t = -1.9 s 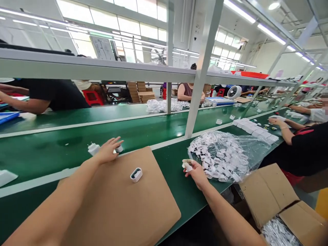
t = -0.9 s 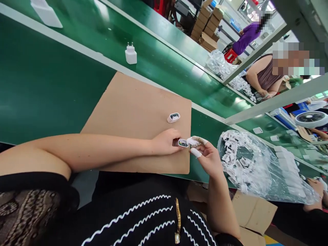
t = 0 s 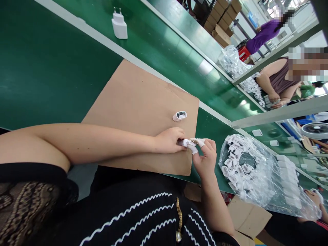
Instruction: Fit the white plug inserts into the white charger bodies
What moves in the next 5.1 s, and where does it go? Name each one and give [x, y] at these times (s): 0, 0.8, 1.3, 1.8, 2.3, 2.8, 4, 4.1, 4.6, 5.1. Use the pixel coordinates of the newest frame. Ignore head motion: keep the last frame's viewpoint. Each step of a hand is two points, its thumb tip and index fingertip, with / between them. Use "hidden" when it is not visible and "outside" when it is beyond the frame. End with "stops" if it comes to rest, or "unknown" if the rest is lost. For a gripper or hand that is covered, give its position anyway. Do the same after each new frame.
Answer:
white charger body: [183, 142] [202, 155] [178, 66] [119, 11] stops
white charger body: [180, 115] [180, 115] [180, 115] [178, 117] [180, 131] [182, 131] [177, 130] [177, 130] [175, 116] [165, 68]
white plug insert: [189, 143] [204, 153] [180, 62] [113, 4] stops
white plug insert: hidden hidden [232, 147] [208, 144] [198, 144] [191, 137] [182, 130] [180, 130] [177, 113] [166, 64]
left hand: [189, 148]/[188, 146] [190, 151]/[186, 146] [177, 73]/[174, 68] [177, 119]/[193, 116] [182, 139]/[184, 130] [181, 136]/[183, 132] [183, 137]/[178, 135] [183, 137]/[181, 133] [186, 123]/[182, 120] [181, 76]/[172, 57]
right hand: [194, 145]/[190, 139] [195, 144]/[197, 135] [233, 152]/[233, 146] [213, 144]/[215, 138] [194, 144]/[203, 140] [193, 137]/[192, 134] [186, 133]/[182, 128] [183, 133]/[182, 128] [233, 152]/[238, 151] [236, 154]/[237, 150]

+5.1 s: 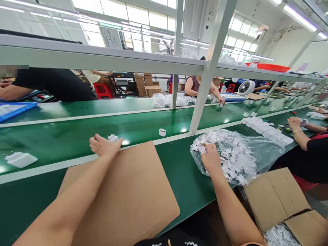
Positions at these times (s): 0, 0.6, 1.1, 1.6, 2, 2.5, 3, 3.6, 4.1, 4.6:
white charger body: [114, 140] [94, 143] [94, 143] [94, 143] [94, 143] [94, 143] [94, 143] [94, 143] hidden hidden
white charger body: [162, 133] [153, 134] [133, 180] [128, 182] [124, 185] [126, 184] [132, 185] [142, 181] [140, 172] [118, 135]
white plug insert: [112, 137] [90, 140] [90, 140] [90, 140] [90, 140] [90, 140] [90, 140] [90, 140] hidden hidden
white plug insert: hidden [180, 164] [159, 170] [147, 173] [139, 176] [140, 177] [145, 177] [145, 176] [138, 169] [116, 132]
left hand: [122, 139]/[107, 134] [157, 136]/[154, 134] [148, 180]/[145, 176] [147, 181]/[148, 171] [146, 180]/[146, 176] [145, 180]/[145, 179] [147, 183]/[146, 180] [145, 183]/[147, 173] [139, 170]/[137, 167] [124, 134]/[113, 128]
right hand: [203, 152]/[201, 148] [178, 166]/[180, 158] [161, 170]/[158, 163] [150, 171]/[149, 168] [151, 171]/[143, 173] [149, 172]/[146, 177] [153, 175]/[149, 178] [150, 177]/[146, 174] [179, 154]/[178, 148] [206, 149]/[211, 144]

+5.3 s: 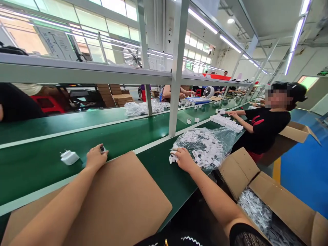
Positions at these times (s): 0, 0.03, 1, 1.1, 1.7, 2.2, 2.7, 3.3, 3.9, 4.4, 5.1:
white charger body: [102, 149] [102, 149] [127, 186] [127, 187] [129, 185] [130, 185] [131, 185] [133, 186] [125, 173] [99, 170] [66, 166]
white charger body: hidden hidden hidden hidden [155, 132] [155, 132] [155, 132] [155, 132] [155, 132] [155, 132] [148, 135]
white plug insert: [173, 157] [173, 157] [150, 174] [147, 174] [145, 175] [145, 173] [143, 177] [142, 180] [125, 170] [100, 167] [61, 162]
left hand: [108, 149]/[107, 145] [109, 149]/[106, 144] [133, 191]/[130, 185] [133, 190]/[130, 184] [135, 191]/[133, 178] [131, 190]/[133, 181] [131, 188]/[133, 185] [131, 188]/[132, 188] [126, 173]/[124, 169] [111, 145]/[94, 141] [148, 139]/[147, 133]
right hand: [179, 159]/[170, 154] [179, 158]/[169, 152] [135, 180]/[137, 175] [133, 182]/[134, 174] [132, 180]/[130, 174] [133, 181]/[131, 175] [136, 177]/[128, 181] [135, 178]/[130, 186] [161, 163]/[160, 152] [159, 168]/[153, 160] [154, 165]/[152, 159]

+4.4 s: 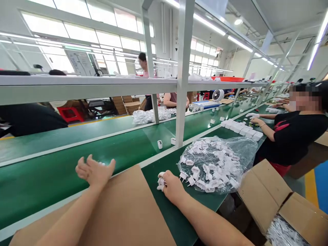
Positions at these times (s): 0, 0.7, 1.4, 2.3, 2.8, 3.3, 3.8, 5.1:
white charger body: [108, 184] [75, 178] [75, 178] [75, 178] [75, 178] [75, 178] [75, 178] hidden
white charger body: [160, 144] [153, 148] [117, 211] [102, 221] [97, 221] [95, 224] [97, 221] outside
white charger body: [173, 141] [173, 141] [173, 141] [173, 141] [173, 141] [173, 141] [173, 141] [106, 169]
white plug insert: [105, 181] [70, 175] [70, 175] [70, 175] [70, 175] [70, 175] [70, 175] hidden
white plug insert: [161, 183] [159, 179] [150, 192] [131, 200] [130, 199] [130, 202] [137, 197] [52, 181]
left hand: [115, 159]/[98, 155] [154, 150]/[153, 143] [144, 203]/[141, 194] [142, 202]/[141, 199] [141, 202]/[141, 202] [142, 204]/[141, 200] [143, 202]/[143, 199] [106, 174]/[109, 165]
right hand: [164, 186]/[158, 176] [159, 183]/[157, 176] [150, 192]/[152, 183] [148, 191]/[139, 193] [148, 188]/[142, 195] [147, 190]/[145, 199] [148, 192]/[139, 188] [166, 183]/[167, 176]

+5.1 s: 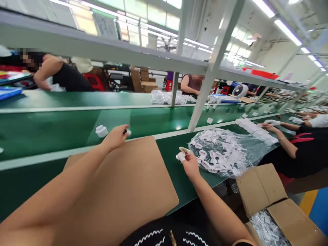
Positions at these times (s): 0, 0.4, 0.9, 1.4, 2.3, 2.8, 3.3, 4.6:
white charger body: [127, 133] [130, 164] [119, 163] [116, 165] [143, 158] [123, 129] [3, 150] [3, 150]
white charger body: hidden [169, 122] [169, 122] [169, 122] [169, 122] [169, 122] [169, 122] [141, 160]
white plug insert: [181, 156] [143, 159] [133, 159] [130, 162] [146, 156] [123, 126] outside outside
left hand: [130, 135]/[132, 128] [156, 165]/[159, 156] [156, 165]/[155, 162] [156, 164]/[154, 163] [157, 163]/[157, 159] [124, 132]/[120, 132] [143, 127]/[137, 118] [152, 167]/[148, 155]
right hand: [179, 153]/[180, 149] [162, 156]/[164, 153] [159, 159]/[156, 155] [161, 158]/[154, 160] [166, 153]/[164, 146] [213, 148]/[217, 146] [204, 143]/[207, 139] [159, 156]/[160, 149]

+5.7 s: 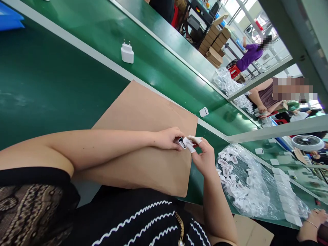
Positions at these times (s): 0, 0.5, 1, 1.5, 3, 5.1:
white charger body: [182, 143] [180, 141] [181, 141] [182, 143] [191, 153] [178, 88]
white plug insert: [188, 142] [185, 142] [185, 143] [195, 142] [195, 151] [180, 83]
left hand: [182, 149]/[184, 145] [183, 149]/[181, 146] [184, 149]/[180, 146] [179, 156]/[185, 135] [185, 155]/[189, 149] unknown
right hand: [189, 145]/[187, 137] [190, 148]/[183, 139] [189, 148]/[184, 140] [194, 142]/[198, 135] [197, 152]/[194, 146] [218, 164]/[213, 159]

